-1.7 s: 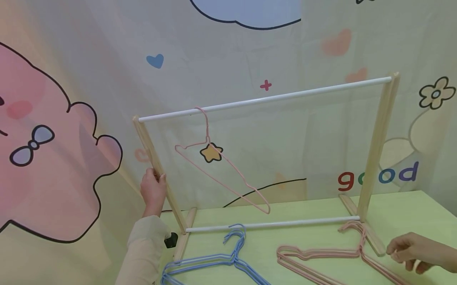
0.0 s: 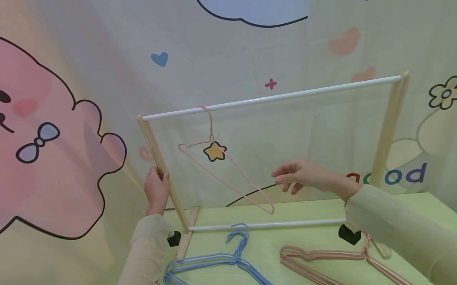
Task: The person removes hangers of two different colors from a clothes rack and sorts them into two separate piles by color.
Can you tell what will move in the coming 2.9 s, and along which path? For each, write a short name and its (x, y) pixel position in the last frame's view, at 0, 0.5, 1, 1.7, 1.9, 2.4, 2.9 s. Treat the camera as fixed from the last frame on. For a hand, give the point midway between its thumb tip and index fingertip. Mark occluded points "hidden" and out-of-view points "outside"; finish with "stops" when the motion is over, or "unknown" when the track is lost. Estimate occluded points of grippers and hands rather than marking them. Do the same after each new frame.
pink wire hanger: (224, 169) (224, 169) (224, 169) (224, 162) (229, 161) (252, 157) (284, 168)
right hand: (273, 177) (258, 174) (243, 175) (245, 171) (254, 170) (282, 168) (308, 174)

